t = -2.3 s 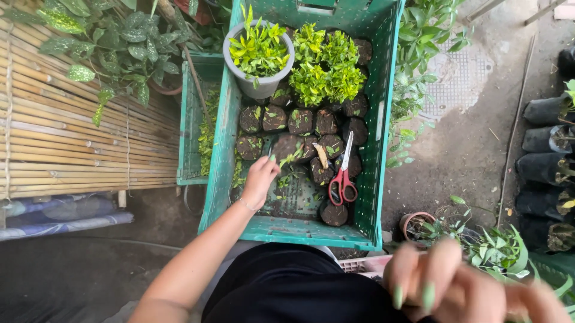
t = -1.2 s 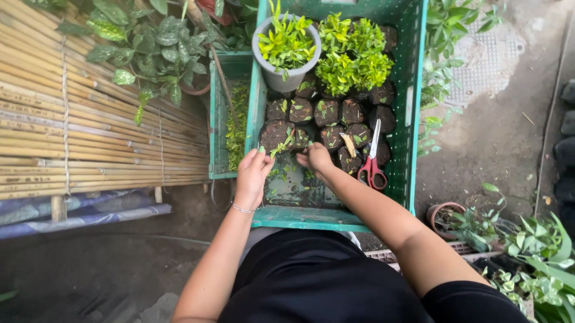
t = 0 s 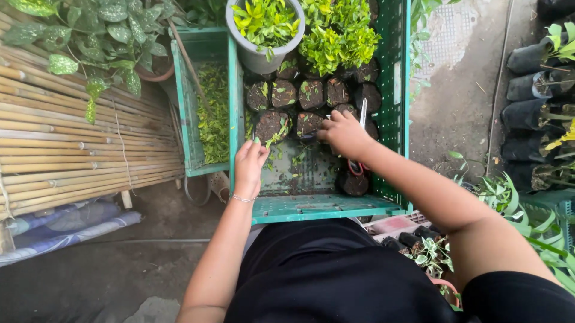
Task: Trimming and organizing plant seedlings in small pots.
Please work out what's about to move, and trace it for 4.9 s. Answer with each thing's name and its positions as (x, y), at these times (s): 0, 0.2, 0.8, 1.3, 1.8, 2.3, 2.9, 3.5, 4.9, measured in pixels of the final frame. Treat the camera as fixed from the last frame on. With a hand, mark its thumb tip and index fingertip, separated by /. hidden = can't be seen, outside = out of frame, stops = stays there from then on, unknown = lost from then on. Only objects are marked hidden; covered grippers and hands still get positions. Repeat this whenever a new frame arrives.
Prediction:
small wooden-handled knife: (337, 130) (339, 130) (338, 132) (325, 155) (310, 133) (372, 118) (374, 111) (411, 144) (329, 135)
leafy green plant cutting: hidden hidden hidden hidden hidden hidden hidden outside (282, 87)
large black soil-filled seedling bag: (272, 127) (272, 127) (275, 127) (276, 127) (274, 123) (292, 114) (294, 113) (285, 125) (285, 125)
small black soil-filled seedling bag: (339, 146) (339, 146) (339, 146) (327, 153) (282, 154) stops
left hand: (256, 142)/(261, 150) (257, 142)/(261, 149) (259, 141)/(264, 147) (259, 141)/(263, 149) (256, 139)/(262, 140) (278, 125)/(281, 134) (294, 127)/(277, 110) (245, 9)/outside (226, 107)/(219, 91)
right hand: (321, 143)/(320, 140) (337, 125)/(335, 121) (341, 134)/(341, 123) (334, 155)/(325, 153) (313, 139)/(312, 134) (363, 120)/(367, 112) (366, 116)/(372, 111) (389, 146)/(417, 133) (305, 129)/(307, 128)

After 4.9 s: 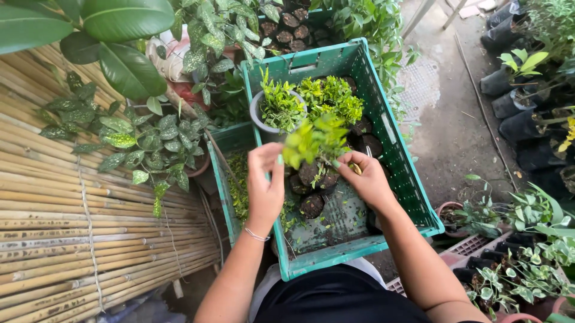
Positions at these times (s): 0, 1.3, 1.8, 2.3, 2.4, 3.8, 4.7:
small wooden-handled knife: (356, 168) (281, 177) (271, 184) (280, 183) (280, 183) (251, 210) (244, 198)
leafy green plant cutting: (314, 141) (241, 184) (205, 185) (207, 220) (245, 217) (237, 224) (247, 228)
left hand: (283, 160)/(277, 152) (248, 196)/(241, 190) (222, 196)/(224, 193) (249, 222)/(241, 205) (236, 216)/(237, 205) (239, 212)/(236, 214) (231, 211)/(232, 213)
right hand: (336, 168)/(338, 168) (266, 183)/(271, 185) (251, 188)/(243, 186) (260, 189)/(257, 185) (256, 191)/(253, 188) (250, 202)/(249, 215) (244, 187)/(244, 199)

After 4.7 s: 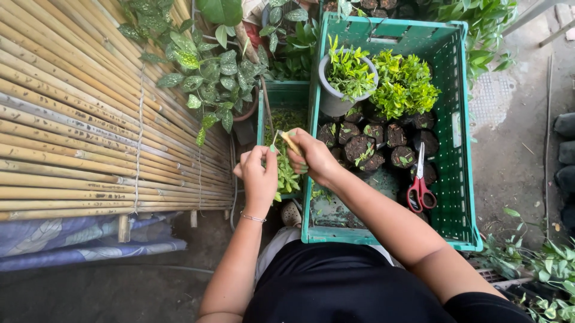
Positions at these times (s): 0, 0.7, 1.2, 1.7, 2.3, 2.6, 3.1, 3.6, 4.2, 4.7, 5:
small wooden-handled knife: (290, 143) (282, 144) (285, 134) (289, 146) (294, 144) (294, 145) (299, 144) (292, 152) (290, 130) (300, 158) (297, 157)
leafy green plant cutting: (284, 172) (287, 177) (300, 189) (290, 176) (299, 181) (299, 181) (305, 181) (299, 184) (312, 193) (290, 194) (287, 191)
left hand: (274, 152)/(274, 154) (274, 150)/(279, 155) (286, 165)/(287, 171) (284, 159)/(281, 161) (282, 156)/(285, 159) (283, 156)/(288, 160) (287, 163)/(295, 160) (287, 164)/(293, 156) (299, 180)/(306, 174) (287, 164)/(296, 165) (285, 162)/(290, 171)
right hand: (293, 132)/(290, 144) (286, 142)/(281, 145) (287, 135)/(284, 139) (295, 143)/(293, 148) (301, 140)/(300, 148) (299, 143)/(297, 149) (305, 139)/(299, 144) (299, 150)/(295, 155) (297, 128)/(298, 135) (307, 152)/(304, 157) (302, 152)/(301, 158)

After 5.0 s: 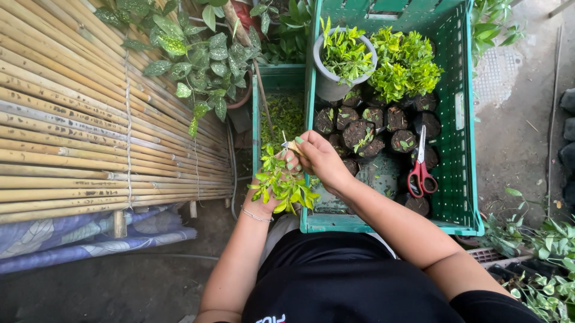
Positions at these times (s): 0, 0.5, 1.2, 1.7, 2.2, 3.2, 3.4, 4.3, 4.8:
small wooden-handled knife: (294, 147) (289, 122) (314, 133) (314, 134) (308, 139) (293, 144) (290, 142) (286, 146) (284, 138)
leafy green plant cutting: (284, 182) (290, 191) (273, 165) (284, 162) (282, 163) (284, 178) (288, 184) stops
left hand: (281, 153)/(286, 161) (286, 164)/(291, 170) (250, 142)/(256, 129) (293, 154)/(289, 144) (293, 155)/(290, 147) (286, 158)/(283, 157) (286, 157)/(282, 158) (280, 155)/(276, 158) (279, 158)/(277, 160)
right hand: (299, 141)/(298, 148) (295, 122)/(295, 129) (299, 144)/(296, 143) (299, 143)/(298, 141) (313, 134)/(306, 148) (299, 143)/(297, 156) (294, 143)/(293, 155) (289, 148)/(289, 157) (288, 137)/(287, 146)

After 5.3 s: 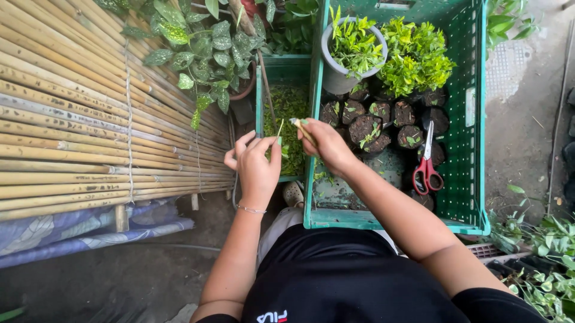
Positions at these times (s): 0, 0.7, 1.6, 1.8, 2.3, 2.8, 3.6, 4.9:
small wooden-handled knife: (303, 130) (289, 132) (292, 136) (293, 136) (285, 132) (315, 111) hidden (440, 131)
leafy green plant cutting: (280, 153) (287, 154) (292, 166) (294, 168) (291, 167) (304, 164) (361, 156) (438, 116)
left hand: (279, 144)/(277, 141) (285, 140)/(282, 139) (286, 140)/(292, 144) (287, 141)/(292, 146) (280, 138)/(285, 142) (291, 144)/(296, 143) (335, 145)/(342, 140) (349, 141)/(349, 121)
right hand: (307, 121)/(301, 136) (294, 134)/(291, 146) (300, 137)/(298, 148) (299, 137)/(297, 147) (292, 131)/(288, 139) (310, 115)/(310, 115) (357, 166)/(367, 132) (422, 125)/(427, 115)

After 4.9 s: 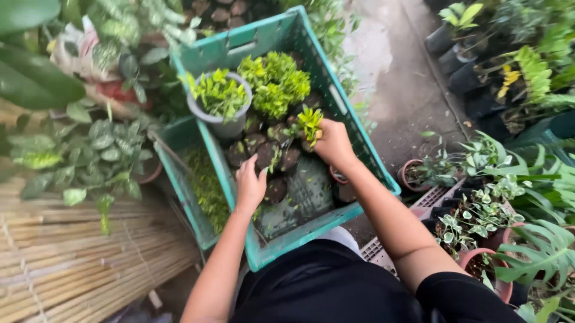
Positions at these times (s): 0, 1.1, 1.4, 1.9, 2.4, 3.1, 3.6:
small wooden-handled knife: (318, 135) (278, 143) (276, 145) (273, 139) (276, 139) (275, 147) (271, 149)
leafy green plant cutting: (309, 124) (267, 136) (264, 139) (261, 139) (265, 140) (261, 154) (260, 154)
large black soil-filled seedling bag: (268, 155) (268, 155) (268, 155) (268, 155) (266, 162) (262, 166) (261, 167)
left hand: (264, 173)/(254, 157) (279, 165)/(280, 159) (277, 162)/(279, 154) (289, 182)/(286, 179) (262, 151)/(260, 147) (260, 159)/(259, 148) (258, 157)/(256, 149)
right hand: (302, 137)/(301, 127) (277, 146)/(276, 140) (275, 147)/(276, 141) (274, 144)/(272, 137) (275, 145)/(270, 136) (273, 155)/(266, 143) (272, 154)/(265, 146)

